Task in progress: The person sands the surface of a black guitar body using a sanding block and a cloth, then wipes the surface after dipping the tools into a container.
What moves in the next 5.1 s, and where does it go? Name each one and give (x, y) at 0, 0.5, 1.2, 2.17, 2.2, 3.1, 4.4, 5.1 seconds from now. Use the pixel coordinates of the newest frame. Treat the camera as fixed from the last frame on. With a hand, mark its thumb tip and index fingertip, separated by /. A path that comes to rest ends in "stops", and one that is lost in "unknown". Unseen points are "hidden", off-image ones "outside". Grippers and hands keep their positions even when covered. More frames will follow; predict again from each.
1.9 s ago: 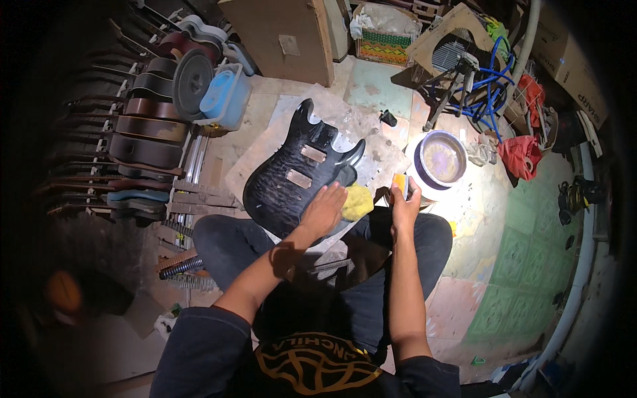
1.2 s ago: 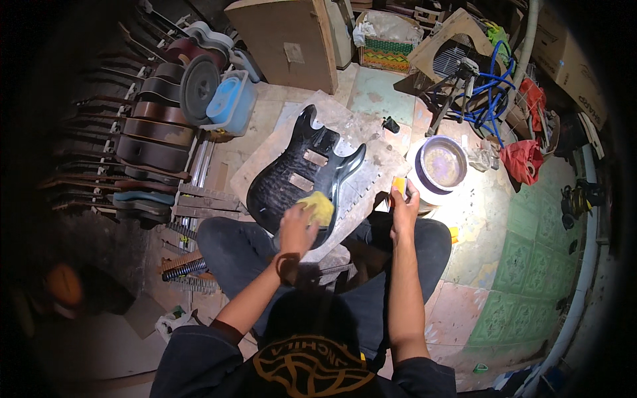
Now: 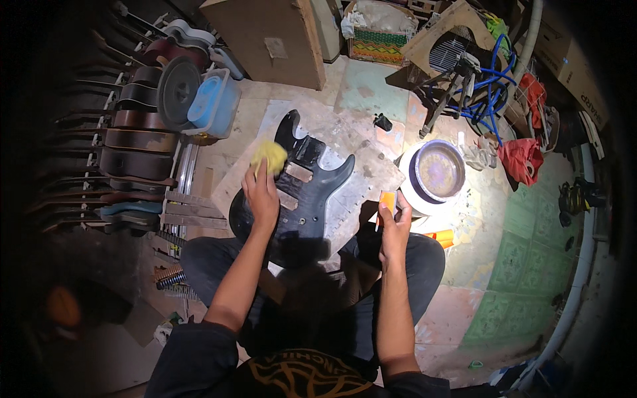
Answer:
yellow and grey cloth: (267, 161) (263, 193) stops
orange sanding block with sandpaper: (387, 204) (387, 206) (387, 202) (459, 194) (458, 193) (435, 197) (370, 161) (361, 168)
left hand: (277, 176)/(268, 158) (346, 221)/(337, 188) (350, 216)/(348, 184) (379, 174)/(368, 145) (377, 175)/(367, 147) (335, 240)/(327, 209) (344, 222)/(338, 187) (343, 224)/(335, 189)
right hand: (381, 204)/(395, 193) (380, 205)/(394, 196) (382, 204)/(396, 195) (452, 194)/(466, 186) (451, 193)/(465, 186) (426, 200)/(444, 177) (365, 173)/(370, 156) (360, 178)/(363, 160)

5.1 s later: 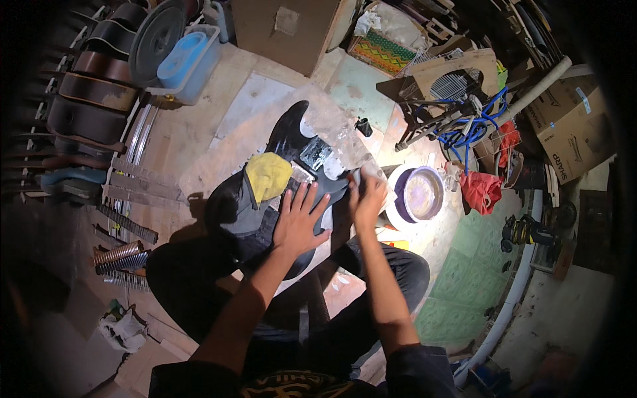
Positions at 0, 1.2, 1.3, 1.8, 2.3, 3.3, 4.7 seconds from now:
yellow and grey cloth: (256, 191) (361, 167) (360, 175) (265, 198) (241, 208) stops
orange sanding block with sandpaper: (356, 178) (412, 206) (415, 209) (406, 201) (410, 202) (403, 202) (428, 227)
left hand: (328, 232)/(327, 195) (353, 175)/(359, 159) (348, 184)/(355, 169) (253, 212)/(251, 197) (324, 223)/(322, 188) (297, 249)/(303, 222) (326, 228)/(325, 197)
right hand: (352, 187)/(361, 170) (410, 206)/(421, 196) (412, 208)/(422, 198) (401, 201)/(411, 190) (407, 204)/(415, 193) (401, 202)/(410, 192) (427, 230)/(431, 218)

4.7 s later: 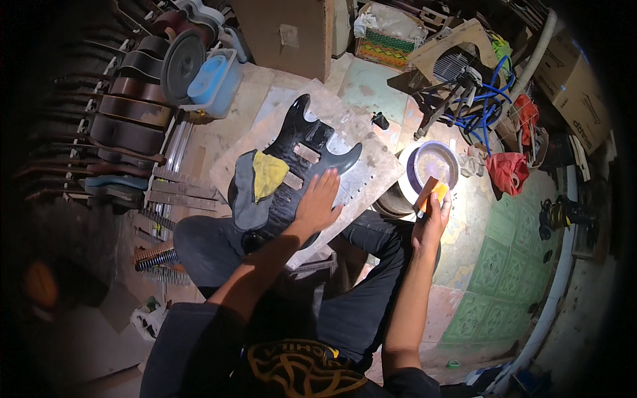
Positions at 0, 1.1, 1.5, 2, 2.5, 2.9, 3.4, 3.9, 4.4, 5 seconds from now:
yellow and grey cloth: (259, 186) (259, 186) (259, 186) (259, 186) (259, 186) (259, 186) (263, 180) (265, 159) (264, 150) (278, 160)
orange sanding block with sandpaper: (436, 193) (365, 240) (362, 238) (364, 240) (360, 243) (353, 236) (342, 233) (332, 232) (326, 229) (346, 240)
left hand: (341, 207)/(336, 177) (355, 243)/(352, 223) (359, 242)/(356, 229) (362, 243)/(354, 224) (356, 246)/(351, 224) (342, 232)/(339, 219) (263, 161)/(255, 155) (271, 169)/(265, 142) (268, 160)/(261, 130) (281, 167)/(265, 143)
right hand: (434, 194)/(440, 185) (364, 244)/(367, 225) (357, 246)/(365, 224) (355, 251)/(369, 225) (350, 253)/(365, 225) (342, 245)/(357, 221) (329, 240)/(344, 217) (323, 238)/(338, 216) (318, 238)/(333, 214) (332, 244)/(348, 223)

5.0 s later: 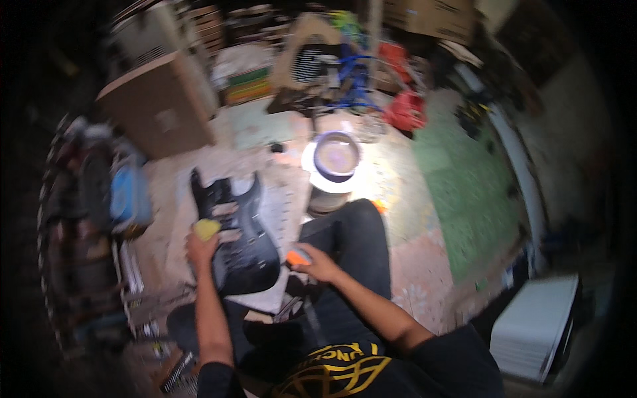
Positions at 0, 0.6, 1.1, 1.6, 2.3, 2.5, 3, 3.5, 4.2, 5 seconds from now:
black guitar body: (233, 237) (229, 238) (232, 242) (224, 249) (229, 250) (226, 245) (231, 242) (232, 239) (237, 239) (245, 238)
yellow and grey cloth: (208, 234) (221, 261) (220, 259) (203, 267) (213, 265) (215, 260) (222, 267) (222, 263) (249, 278) (204, 243)
orange sanding block with sandpaper: (298, 259) (312, 231) (349, 153) (341, 156) (345, 148) (325, 156) (247, 222) (249, 248) (253, 236) (257, 231)
left hand: (214, 238)/(191, 227) (219, 249)/(192, 260) (215, 249)/(190, 260) (207, 259)/(186, 264) (215, 261)/(192, 267) (210, 250)/(184, 255) (209, 259)/(188, 257) (212, 255)/(191, 255) (238, 271)/(220, 276) (221, 233)/(204, 222)
right hand: (289, 269)/(290, 245) (312, 234)/(308, 219) (345, 160)/(351, 151) (338, 166)/(339, 150) (340, 154)/(348, 142) (322, 164)/(326, 149) (260, 239)/(240, 228) (249, 250)/(242, 234) (262, 245)/(246, 232) (263, 241)/(247, 226)

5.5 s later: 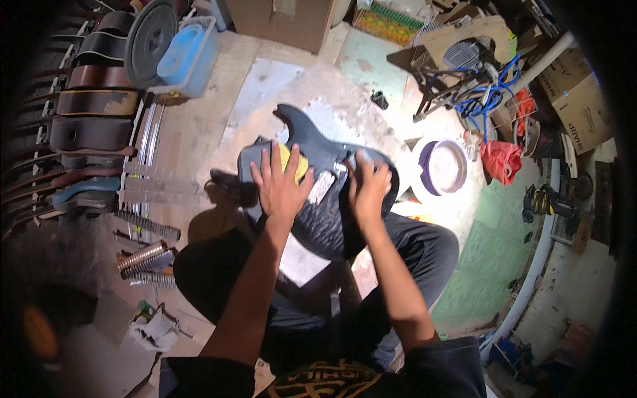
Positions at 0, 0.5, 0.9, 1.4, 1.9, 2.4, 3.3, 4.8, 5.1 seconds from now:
orange sanding block with sandpaper: (362, 159) (340, 208) (350, 180) (347, 217) (369, 166) (354, 217) (375, 176) (343, 192) (336, 208)
right hand: (351, 187)/(352, 165) (335, 214)/(331, 194) (343, 203)/(340, 182) (342, 218)/(340, 199) (356, 190)/(358, 168) (345, 221)/(347, 203) (368, 187)/(374, 170) (340, 208)/(336, 189) (330, 226)/(322, 206)

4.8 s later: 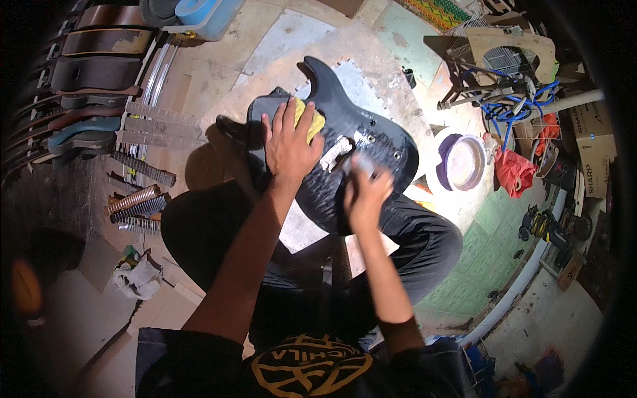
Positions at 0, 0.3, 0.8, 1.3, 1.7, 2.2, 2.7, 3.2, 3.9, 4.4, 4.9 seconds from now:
black guitar body: (333, 152) (334, 152) (333, 153) (338, 152) (330, 149) (328, 140) (341, 158) (332, 151) stops
yellow and grey cloth: (287, 121) (287, 124) (289, 123) (289, 121) (281, 118) (279, 115) (306, 120) (285, 122) (290, 123) (284, 124) (289, 121)
orange sanding block with sandpaper: (361, 164) (350, 179) (358, 156) (350, 187) (377, 134) (342, 166) (377, 154) (354, 173) (381, 132) (349, 182) (385, 133)
left hand: (315, 133)/(310, 104) (317, 134)/(312, 106) (319, 133)/(313, 103) (319, 132)/(313, 105) (312, 131)/(306, 102) (299, 118)/(294, 95) (324, 138)/(323, 112) (317, 133)/(309, 105) (322, 132)/(316, 104) (317, 131)/(312, 102) (322, 131)/(317, 104)
right hand: (354, 180)/(355, 159) (340, 197)/(336, 174) (342, 172)/(351, 148) (339, 200)/(338, 180) (368, 150)/(373, 131) (330, 174)/(335, 156) (368, 162)/(370, 146) (346, 179)/(349, 162) (369, 148)/(379, 127) (341, 186)/(348, 165) (371, 146)/(382, 132)

